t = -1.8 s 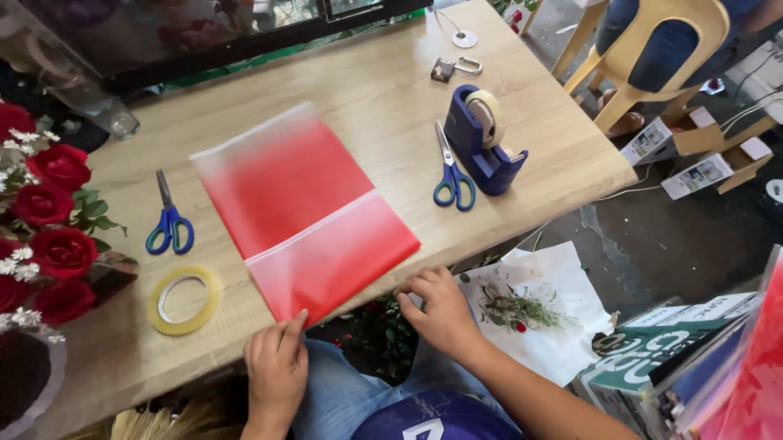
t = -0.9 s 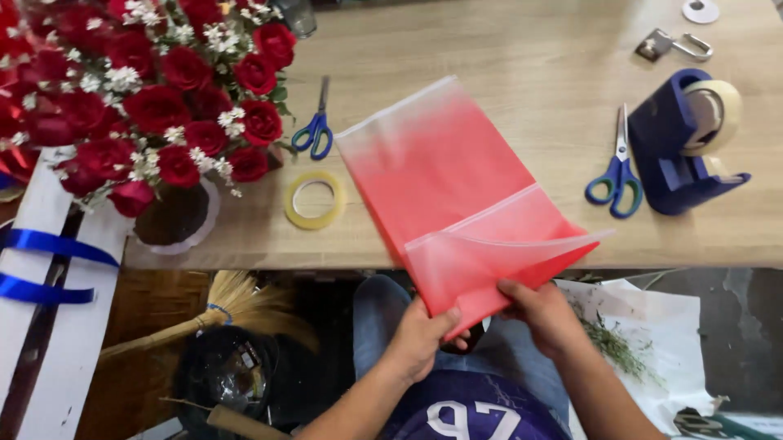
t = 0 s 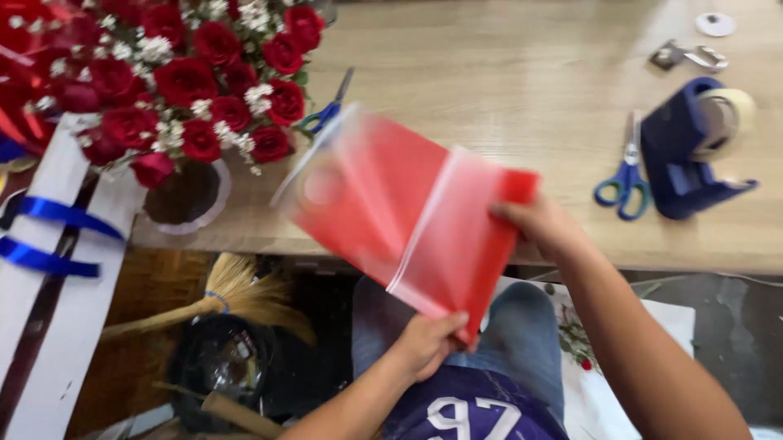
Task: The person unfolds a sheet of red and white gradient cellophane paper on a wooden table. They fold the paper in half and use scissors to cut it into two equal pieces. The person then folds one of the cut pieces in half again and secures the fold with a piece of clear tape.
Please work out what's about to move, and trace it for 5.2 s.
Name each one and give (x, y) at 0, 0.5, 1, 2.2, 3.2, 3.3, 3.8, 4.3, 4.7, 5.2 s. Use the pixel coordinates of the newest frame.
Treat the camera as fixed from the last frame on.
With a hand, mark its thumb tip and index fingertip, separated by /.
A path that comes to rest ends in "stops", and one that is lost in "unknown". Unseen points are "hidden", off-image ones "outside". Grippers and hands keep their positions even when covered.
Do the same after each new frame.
large red and white gradient cellophane sheet: (410, 214) (409, 175) (415, 168) (417, 169) (428, 174) (427, 173) (431, 178) (436, 192) (433, 169) (418, 166)
small red and white cellophane pieces: hidden hidden hidden hidden hidden hidden hidden hidden (502, 215) (505, 265)
large blue-handled scissors: (628, 171) (630, 165) (631, 213) (543, 282) (549, 255) (543, 250) (542, 238) (568, 202) (590, 176) (560, 218)
left hand: (466, 315)/(463, 333) (506, 225)/(516, 227) (500, 202)/(519, 202) (512, 208)/(517, 219) (518, 226)/(518, 241) (513, 232)/(514, 255) (513, 258)/(521, 277) (508, 289)/(510, 302) (469, 269)/(460, 275) (441, 296)/(423, 292)
right hand: (494, 209)/(498, 205) (605, 185)/(637, 187) (618, 246)/(650, 258) (552, 311)/(522, 315) (553, 272)/(529, 293) (542, 266)/(524, 282) (534, 257)/(522, 267) (570, 216)/(555, 232) (589, 211)/(594, 199) (566, 252)/(578, 237)

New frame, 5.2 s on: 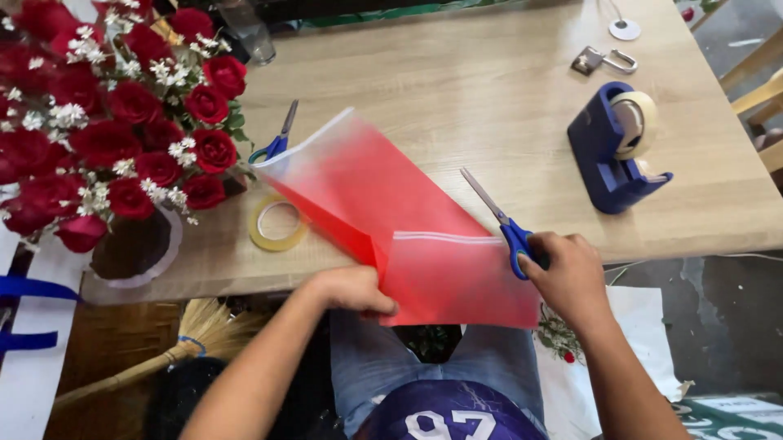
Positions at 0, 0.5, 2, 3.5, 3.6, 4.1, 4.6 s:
large red and white gradient cellophane sheet: (361, 196) (388, 168) (403, 134) stops
small red and white cellophane pieces: (462, 279) (449, 293) (404, 284) (375, 207) (376, 197) stops
large blue-handled scissors: (508, 227) (497, 192) (445, 192) (477, 188) (517, 206) (475, 298) (474, 291)
left hand: (404, 319)/(388, 316) (377, 274)/(359, 266) (503, 383)/(506, 360) (435, 218)/(440, 224) (432, 210)/(439, 215) (428, 203)/(439, 207) (430, 203)/(435, 206)
right hand: (519, 258)/(529, 242) (510, 221)/(515, 202) (418, 261)/(392, 267) (493, 213)/(502, 205) (518, 221)/(510, 221) (501, 332)/(476, 340) (492, 323)/(469, 330)

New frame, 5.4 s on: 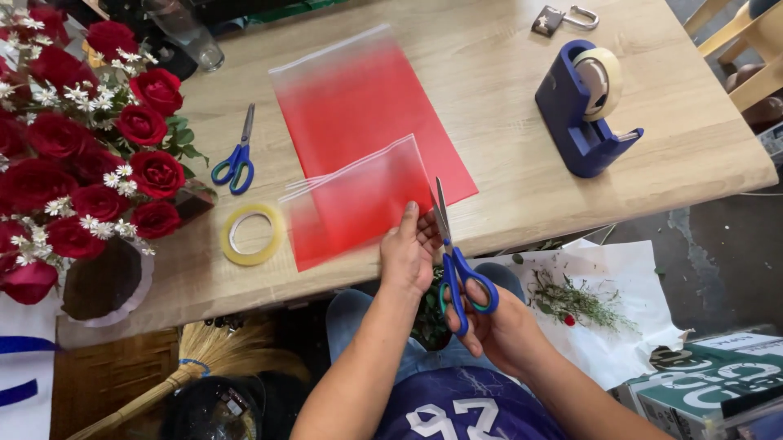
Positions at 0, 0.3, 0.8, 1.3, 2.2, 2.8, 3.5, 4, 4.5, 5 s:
large red and white gradient cellophane sheet: (367, 122) (367, 122) (367, 122) (367, 122) (367, 122) (367, 122) (367, 122) (367, 122) (363, 135) (376, 164)
small red and white cellophane pieces: (358, 205) (356, 206) (367, 218) (360, 222) (446, 214) (459, 170) (526, 105) (550, 99) (541, 105) (541, 105)
large blue-handled scissors: (453, 259) (451, 257) (447, 217) (435, 179) (439, 176) (439, 176) (439, 176) (439, 176) (439, 176) (517, 148)
left hand: (412, 204)/(426, 210) (415, 206)/(433, 216) (425, 229)/(435, 240) (412, 239)/(424, 251) (363, 210)/(365, 198) (394, 154)/(390, 149) (474, 103)/(471, 102) (508, 103)/(494, 98) (384, 233)/(365, 203) (410, 276)/(403, 241)
right hand: (471, 283)/(446, 300) (465, 283)/(448, 296) (456, 232)/(447, 251) (447, 191)/(461, 178) (514, 188)/(518, 183) (588, 162)/(623, 152) (578, 154)/(610, 147) (587, 149)/(619, 147) (503, 196)/(516, 182) (511, 165)/(528, 147)

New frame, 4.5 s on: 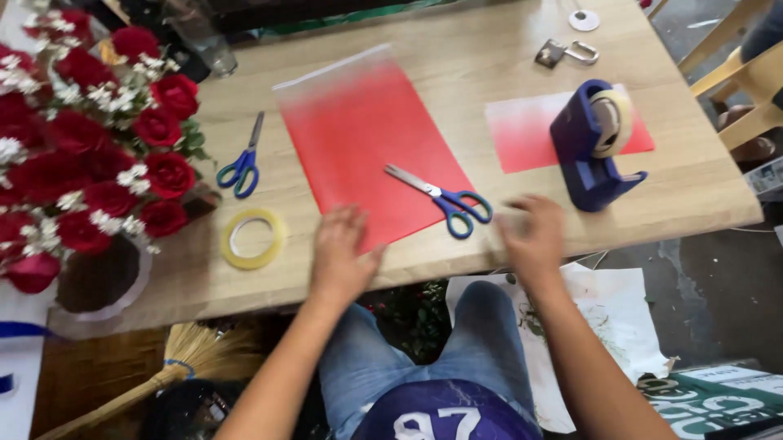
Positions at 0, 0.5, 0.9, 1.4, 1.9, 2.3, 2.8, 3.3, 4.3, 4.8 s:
large red and white gradient cellophane sheet: (371, 147) (380, 176) (389, 181) (377, 176) (378, 185) (389, 206) (391, 221) (380, 224) (350, 234) (343, 237)
large blue-handled scissors: (442, 197) (519, 169) (528, 180) stops
left hand: (384, 243)/(368, 212) (406, 287)/(402, 251) (386, 269)/(380, 263) (374, 252)/(372, 261) (388, 261)/(378, 253) (317, 274)/(314, 267) (293, 342)/(293, 334) (260, 324)/(248, 306) (415, 209)/(386, 174) (422, 216)/(382, 176)
right hand: (502, 214)/(516, 202) (512, 184)/(529, 169) (462, 202)/(462, 211) (448, 196)/(445, 202) (448, 192)/(448, 192) (497, 207)/(492, 200) (538, 226)/(527, 215) (539, 235)/(533, 226) (440, 250)/(431, 228) (406, 273)/(394, 267)

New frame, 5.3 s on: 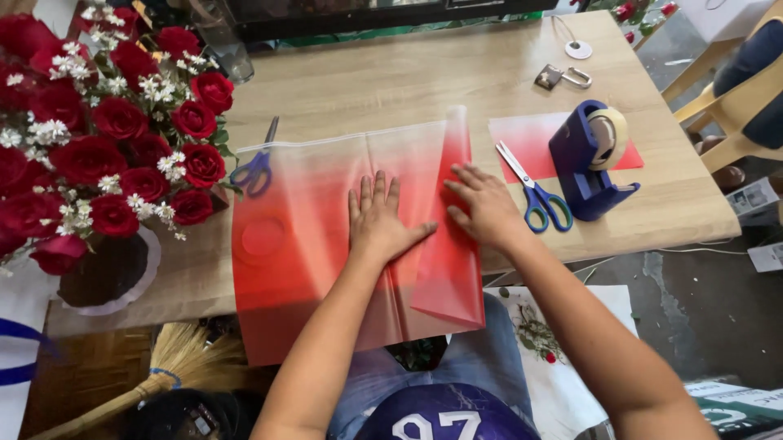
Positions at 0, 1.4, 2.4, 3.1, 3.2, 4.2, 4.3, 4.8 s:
piece of clear tape: hidden hidden hidden (608, 238) (553, 231) (430, 179) stops
left hand: (435, 226)/(395, 181) (436, 231)/(434, 203) stops
right hand: (449, 211)/(442, 183) (436, 212)/(437, 185) (620, 174)/(615, 177) (615, 226)/(620, 233) (564, 231)/(580, 235) (438, 196)/(466, 170) (435, 187)/(459, 167) (449, 177)/(464, 169)

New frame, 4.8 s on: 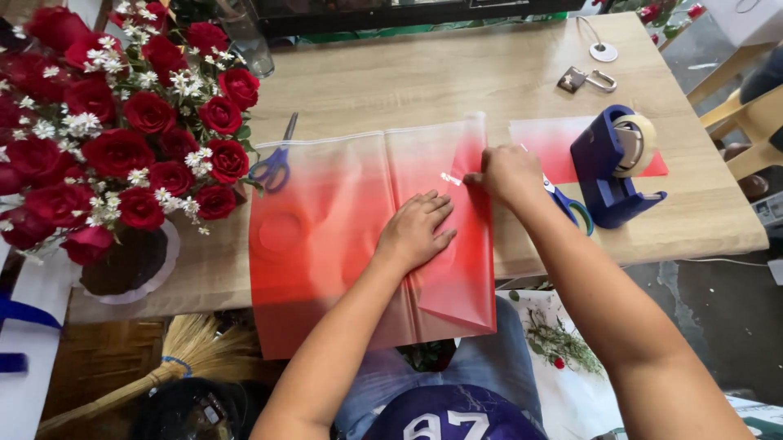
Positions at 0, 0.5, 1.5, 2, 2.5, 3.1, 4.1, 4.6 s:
large red and white gradient cellophane sheet: (372, 235) (370, 234) (370, 229) (371, 230) (375, 232) (384, 234) (389, 229) (382, 227)
left hand: (453, 232)/(452, 205) (447, 231)/(446, 203) (457, 183)/(458, 169) (456, 175)/(459, 155) (455, 176)/(458, 155) (462, 170)/(463, 150) (444, 228)/(438, 185) (427, 201)/(415, 174)
right hand: (469, 178)/(484, 171) (451, 187)/(459, 160) (462, 191)/(475, 163) (487, 298)/(486, 259) (490, 277)/(493, 301) (502, 297)/(492, 307) (464, 301)/(463, 276) (402, 313)/(415, 274)

